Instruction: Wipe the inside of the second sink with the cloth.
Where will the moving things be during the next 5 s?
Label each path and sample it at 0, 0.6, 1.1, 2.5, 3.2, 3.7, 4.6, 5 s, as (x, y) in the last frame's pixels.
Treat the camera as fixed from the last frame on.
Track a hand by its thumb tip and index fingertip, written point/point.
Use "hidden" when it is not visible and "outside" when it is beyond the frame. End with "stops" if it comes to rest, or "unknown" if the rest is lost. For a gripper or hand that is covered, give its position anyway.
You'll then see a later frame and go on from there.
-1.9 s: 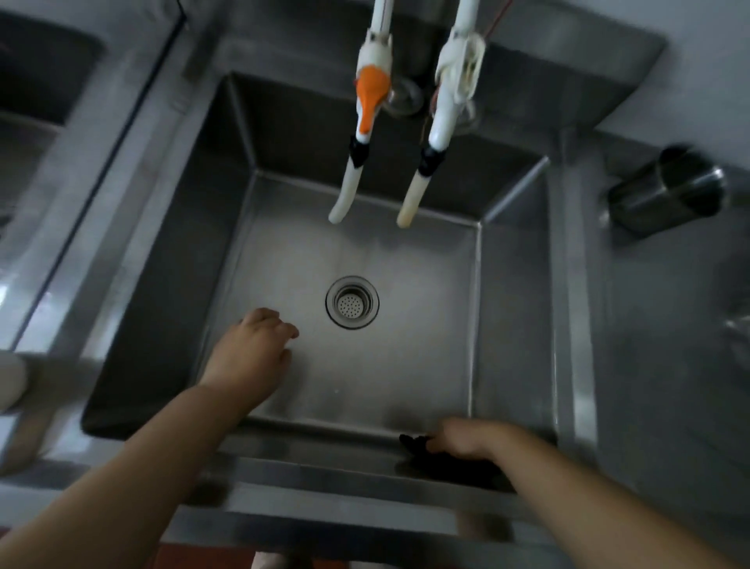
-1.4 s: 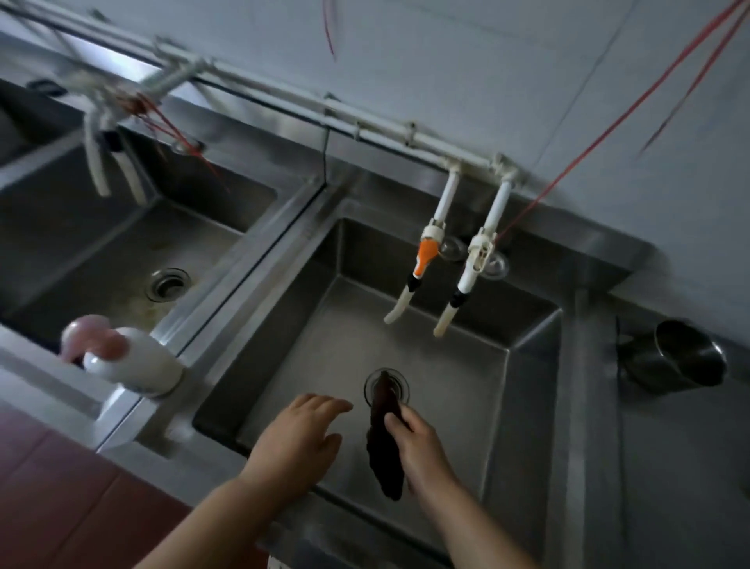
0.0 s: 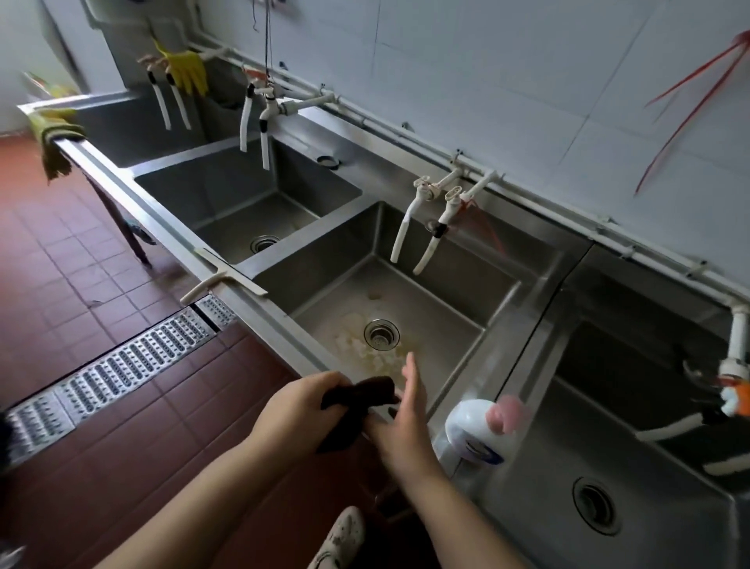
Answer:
dark cleaning cloth: (352, 408) (356, 299) (333, 297) (357, 303) (370, 289) (331, 326) (360, 287) (311, 321)
left hand: (341, 406)/(356, 391) (341, 289)/(347, 282) (327, 278)/(328, 280) (341, 244)/(344, 246) (345, 244)/(344, 247) (343, 245)/(343, 248) (347, 243)/(346, 247) (348, 241)/(348, 245)
right hand: (359, 412)/(401, 354) (362, 296)/(362, 288) (344, 296)/(346, 299) (345, 311)/(357, 294) (351, 297)/(361, 279) (314, 333)/(324, 317) (335, 291)/(346, 276) (291, 332)/(299, 314)

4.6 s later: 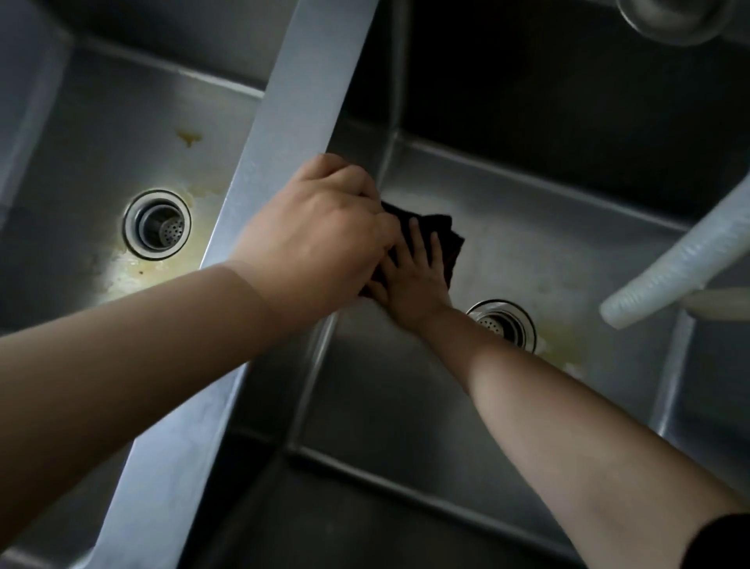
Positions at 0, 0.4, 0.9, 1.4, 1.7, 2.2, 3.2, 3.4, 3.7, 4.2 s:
dark cleaning cloth: (416, 249) (354, 374) (475, 456) (449, 400) (494, 304) (535, 389) (581, 347) (539, 402) (479, 445) (609, 396)
left hand: (378, 238)/(376, 243) (379, 226)/(378, 224) (388, 306)/(394, 300) (397, 363)/(414, 324) (393, 375)/(405, 306) (400, 391)/(400, 306) (402, 393)/(400, 306) (401, 395)/(401, 307) stops
right hand: (367, 281)/(373, 233) (333, 423)/(324, 371) (464, 507)/(438, 454) (415, 444)/(413, 375) (453, 323)/(469, 272) (494, 408)/(517, 362) (546, 355)/(583, 318) (493, 411)/(529, 369) (447, 473)/(448, 411) (555, 390)/(607, 353)

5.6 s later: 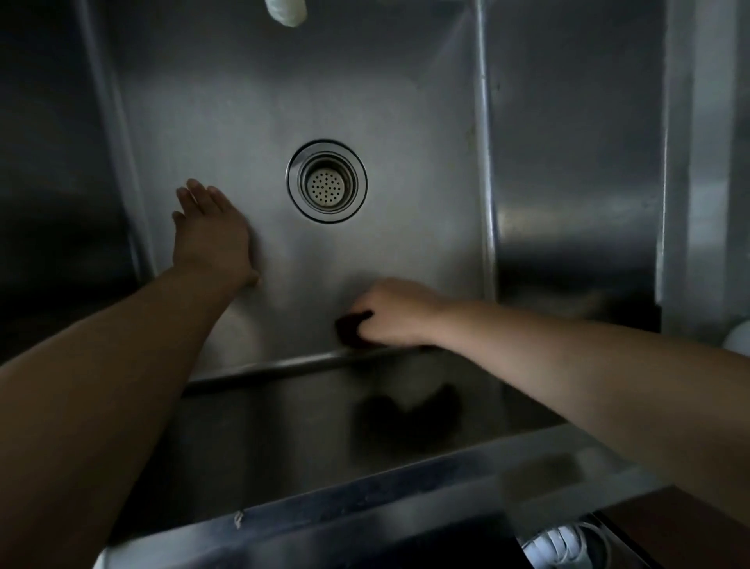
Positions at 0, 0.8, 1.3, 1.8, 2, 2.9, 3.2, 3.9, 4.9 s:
dark cleaning cloth: (356, 328) (374, 392) (508, 278) (509, 273) (503, 212) (447, 88) (437, 16) (441, 5) (433, 71)
left hand: (256, 284)/(204, 185) (261, 285)/(205, 186) (261, 282)/(205, 183) (260, 278)/(208, 180) (261, 277)/(206, 179) (263, 270)/(200, 177) (257, 267)/(199, 175) (254, 267)/(199, 178) (250, 273)/(197, 179)
right hand: (356, 330)/(357, 330) (371, 390)/(369, 383) (462, 328)/(463, 316) (502, 311)/(505, 287) (493, 240)/(485, 223) (416, 103)/(442, 58) (403, 56)/(435, 16) (391, 23)/outside (382, 91)/(407, 36)

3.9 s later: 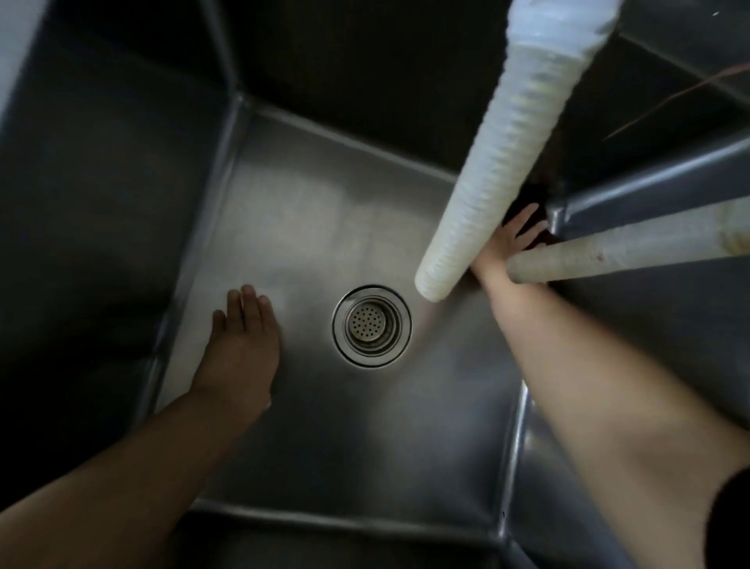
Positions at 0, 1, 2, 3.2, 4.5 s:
dark cleaning cloth: (524, 221) (502, 266) (382, 263) (366, 345) (375, 363)
right hand: (476, 219)/(520, 201) (450, 265)/(486, 231) (364, 302)/(359, 257) (355, 332)/(361, 343) (378, 334)/(368, 341)

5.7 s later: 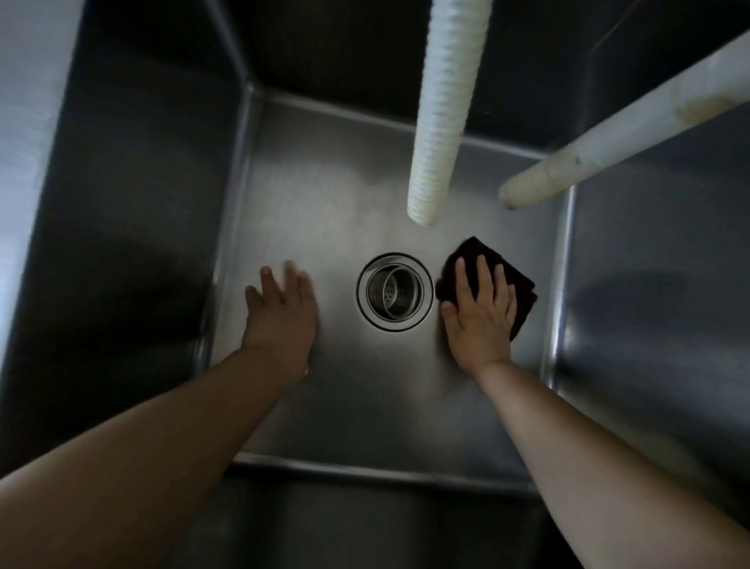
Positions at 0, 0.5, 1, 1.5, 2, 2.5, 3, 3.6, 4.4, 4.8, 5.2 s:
dark cleaning cloth: (486, 285) (488, 285) (489, 231) (341, 201) (480, 305) (304, 312) (513, 214) (330, 141) (296, 330) (321, 234) (327, 404)
left hand: (304, 350)/(303, 267) (375, 330)/(387, 277) (338, 365)/(311, 277) (338, 368)/(308, 278) (335, 364)/(308, 279) (254, 200)/(250, 140) (174, 98)/(175, 88) (163, 90)/(193, 88) (158, 70)/(190, 76) (163, 270)/(161, 269) (178, 274)/(160, 282)
right hand: (447, 302)/(461, 260) (446, 303)/(462, 259) (452, 240)/(464, 201) (316, 234)/(299, 193) (447, 334)/(452, 291) (292, 356)/(263, 316) (466, 228)/(484, 191) (289, 151)/(303, 105) (292, 379)/(269, 345) (282, 266)/(279, 217) (339, 463)/(304, 429)

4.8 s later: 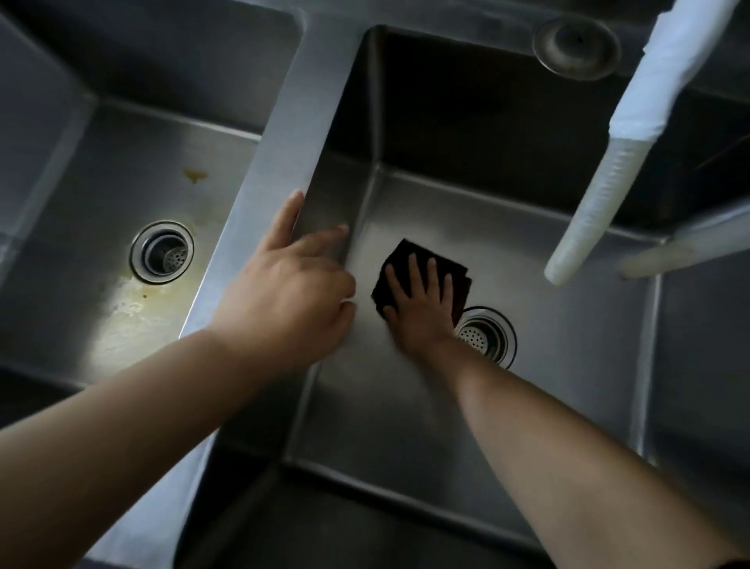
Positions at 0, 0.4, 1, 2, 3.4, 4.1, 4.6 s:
dark cleaning cloth: (421, 284) (410, 437) (361, 375) (587, 389) (461, 219) (606, 385) (506, 478)
left hand: (345, 299)/(341, 298) (359, 303)/(340, 308) (363, 306)/(341, 307) (366, 347)/(328, 337) (390, 360)/(396, 316) (394, 370)/(399, 320) (393, 371)/(398, 321)
right hand: (384, 308)/(387, 267) (418, 498)/(387, 458) (328, 407)/(319, 361) (536, 395)/(555, 355) (432, 249)/(429, 209) (556, 391)/(587, 354) (445, 460)/(507, 440)

